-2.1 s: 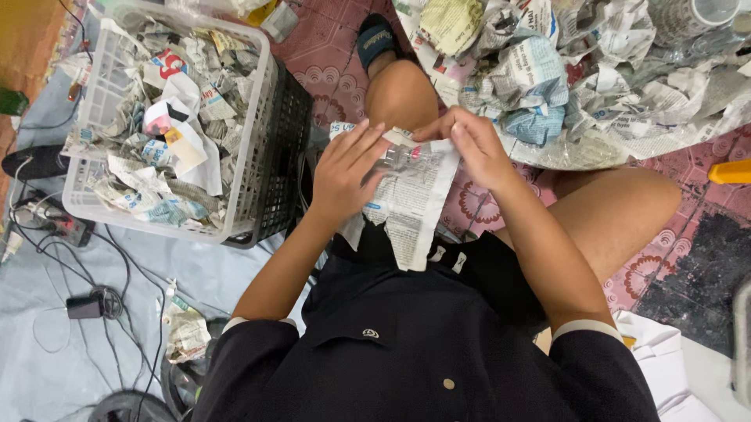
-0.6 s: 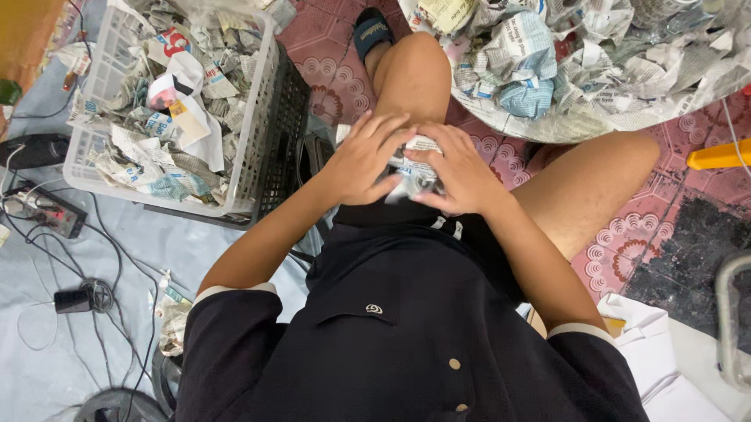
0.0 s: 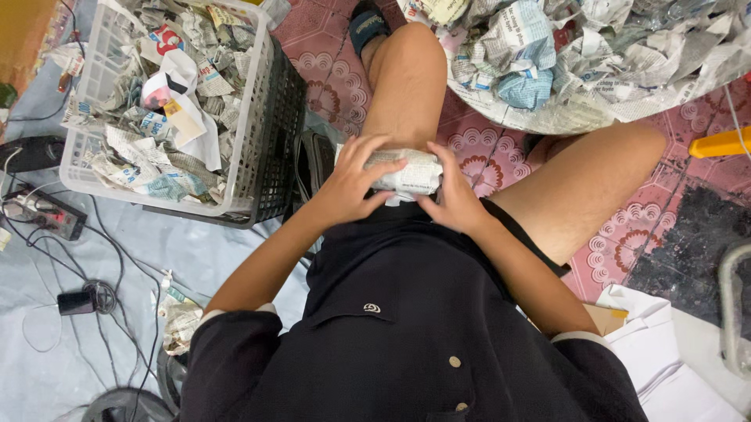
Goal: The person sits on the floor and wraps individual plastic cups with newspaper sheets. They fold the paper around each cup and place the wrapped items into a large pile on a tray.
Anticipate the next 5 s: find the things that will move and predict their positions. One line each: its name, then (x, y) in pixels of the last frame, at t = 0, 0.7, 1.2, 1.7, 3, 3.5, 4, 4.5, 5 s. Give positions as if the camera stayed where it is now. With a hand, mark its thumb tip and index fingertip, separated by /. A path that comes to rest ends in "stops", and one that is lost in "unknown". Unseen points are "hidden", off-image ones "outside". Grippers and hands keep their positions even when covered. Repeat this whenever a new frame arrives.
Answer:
newspaper-wrapped clear cup: (405, 172) (402, 190) (449, 102) outside hidden hidden hidden hidden hidden
left hand: (391, 196)/(405, 163) (387, 213)/(389, 179) (429, 145)/(414, 90) outside outside (397, 125)/(413, 78) (239, 154)/(243, 138) (216, 131)/(214, 128) (212, 133)/(215, 134)
right hand: (416, 197)/(430, 145) (429, 202)/(434, 196) (480, 171)/(491, 120) (638, 64)/(614, 21) (579, 57)/(561, 33) (441, 112)/(426, 89) (272, 205)/(243, 181) (252, 200)/(234, 177) (265, 194)/(242, 172)

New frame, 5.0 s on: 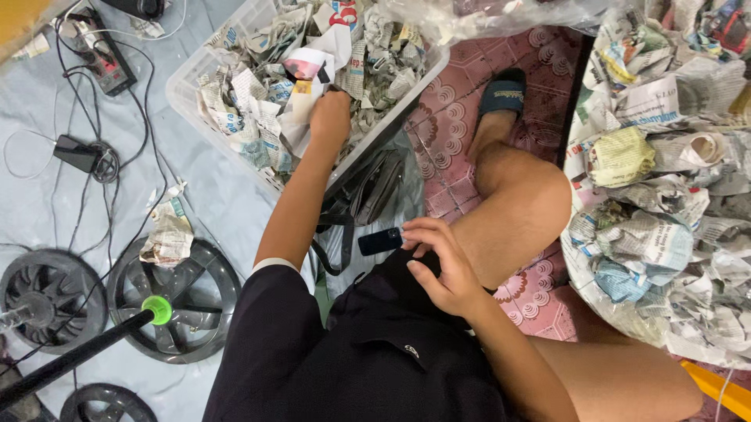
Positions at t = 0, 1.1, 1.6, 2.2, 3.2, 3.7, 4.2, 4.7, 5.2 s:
newspaper sheet with blue headline: hidden (491, 216) (652, 317) (650, 309) (620, 265) (613, 286) (531, 278) (517, 227) (493, 249)
left hand: (340, 106)/(341, 109) (484, 207)/(479, 204) (644, 334)/(672, 310) (627, 286)/(615, 286) (613, 338)/(630, 339) (595, 355)/(603, 350) (498, 260)/(493, 260) (478, 238)/(456, 242) (522, 291)/(566, 274)
right hand: (412, 263)/(409, 234) (488, 268)/(521, 238) (617, 321)/(662, 312) (670, 355)/(684, 345) (637, 325)/(605, 297) (588, 326)/(584, 309) (552, 306)/(550, 295) (520, 285)/(517, 274) (524, 285)/(541, 269)

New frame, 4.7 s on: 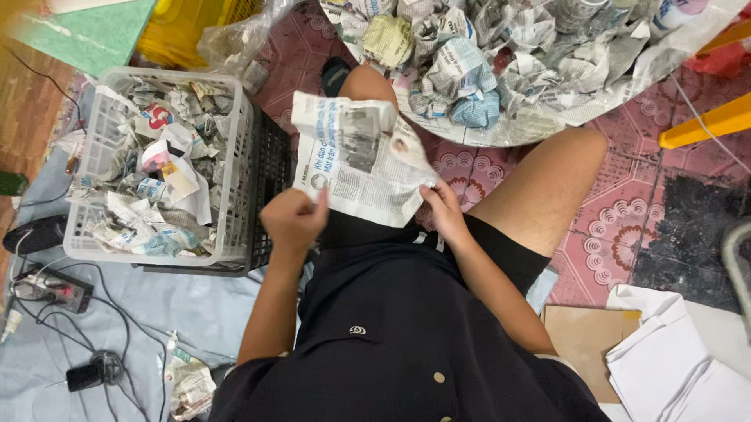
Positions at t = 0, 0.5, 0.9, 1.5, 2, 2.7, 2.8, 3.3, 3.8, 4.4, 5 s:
newspaper sheet with blue headline: (358, 158) (347, 188) (389, 187) (494, 103) (490, 93) (490, 92) (488, 92) (488, 90) (488, 91) (365, 121) (351, 185)
pink cup with blue markings: (681, 9) (681, 9) (681, 9) (681, 9) outside outside outside outside outside (461, 131) (409, 171)
left hand: (325, 192)/(312, 209) (395, 194)/(401, 154) (441, 167)/(428, 123) (538, 80)/(514, 81) (533, 82)/(511, 82) (533, 86)/(514, 84) (532, 87)/(513, 86) (531, 93)/(514, 91) (531, 88)/(511, 88) (452, 91)/(440, 88) (316, 143)/(337, 134)
right hand: (424, 190)/(416, 185) (405, 188)/(412, 166) (450, 190)/(453, 186) (638, 11)/outside outside outside outside outside outside (481, 132)/(485, 86) (419, 172)/(402, 149)

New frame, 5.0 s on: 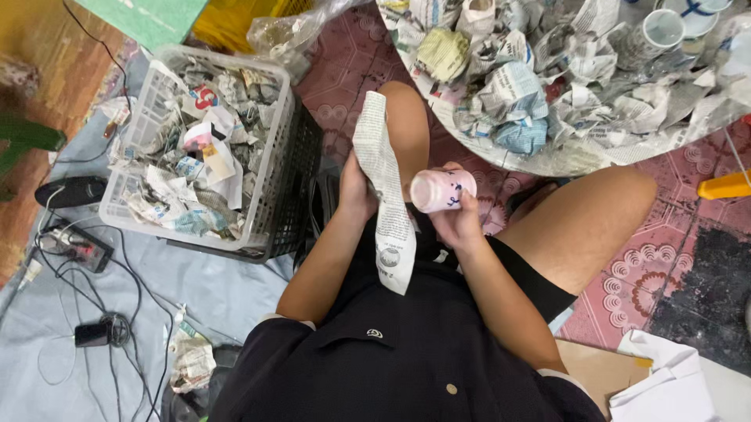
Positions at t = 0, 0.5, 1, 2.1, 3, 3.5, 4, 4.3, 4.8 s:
newspaper sheet with blue headline: (385, 193) (406, 195) (403, 188) (403, 198) (410, 202) (412, 195) (410, 208) (405, 206) (401, 208)
pink cup with blue markings: (444, 190) (447, 189) (474, 166) (427, 138) (417, 151) (412, 161) (415, 186) hidden hidden
left hand: (360, 145)/(381, 141) (405, 148)/(410, 137) (388, 169)/(371, 133) (398, 179)/(391, 150) (410, 177)/(403, 122) (405, 179)/(406, 143) (396, 198)/(398, 183) (396, 197)/(403, 186) (392, 207)/(400, 165)
right hand: (463, 195)/(447, 169) (482, 193)/(450, 162) (485, 175)/(476, 145) (430, 172)/(438, 127) (445, 149)/(448, 120) (459, 165)/(453, 153) (426, 182)/(428, 162) (422, 200)/(415, 167) (419, 204)/(406, 172)

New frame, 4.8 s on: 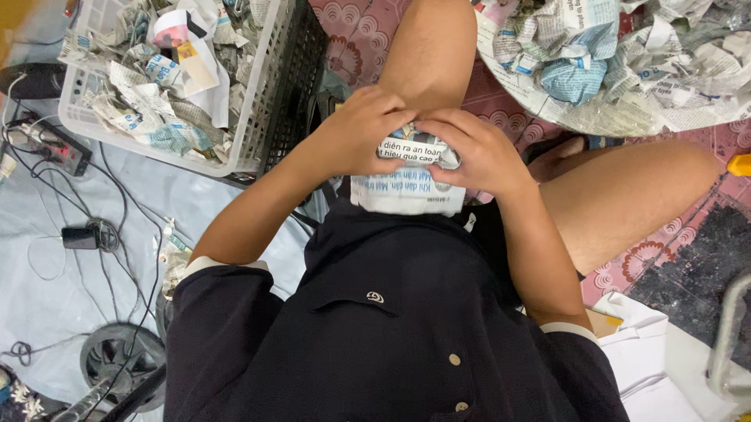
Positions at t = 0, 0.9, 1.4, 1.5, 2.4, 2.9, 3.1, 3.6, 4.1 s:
newspaper sheet with blue headline: (408, 166) (403, 171) (410, 196) (403, 197) (501, 139) outside outside outside outside
left hand: (397, 162)/(414, 112) (388, 193)/(399, 174) (390, 214)/(398, 205) (395, 216)/(385, 185) (498, 141)/(500, 93) outside outside outside (528, 38)/outside
right hand: (430, 164)/(421, 123) (427, 204)/(429, 161) (430, 208)/(436, 186) (429, 204)/(436, 186) (520, 198)/(528, 161) (699, 56)/(673, 34) (648, 68)/(640, 42) (615, 68)/(614, 35) (557, 78)/(548, 52)

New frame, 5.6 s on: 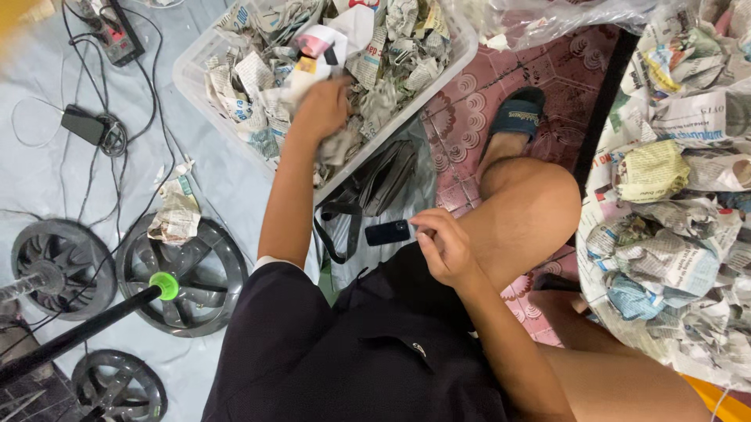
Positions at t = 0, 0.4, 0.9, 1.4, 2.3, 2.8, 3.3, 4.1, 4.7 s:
newspaper sheet with black headline: (337, 143) (331, 144) (355, 124) (691, 311) (698, 355) (694, 362) (720, 328) (676, 323) (617, 300)
left hand: (352, 100)/(350, 88) (329, 145)/(342, 121) (344, 99)/(341, 87) outside (705, 320)/(716, 305) (665, 334)/(685, 335) (688, 294)/(688, 278) (675, 273)/(674, 264) (563, 329)/(588, 329)
right hand: (421, 231)/(415, 219) (419, 230)/(414, 220) (421, 229)/(418, 215) (633, 314)/(645, 303) (706, 381)/(713, 381) (741, 384)/(732, 361) (727, 390)/(718, 378) (737, 406)/(726, 390) (612, 348)/(609, 303)

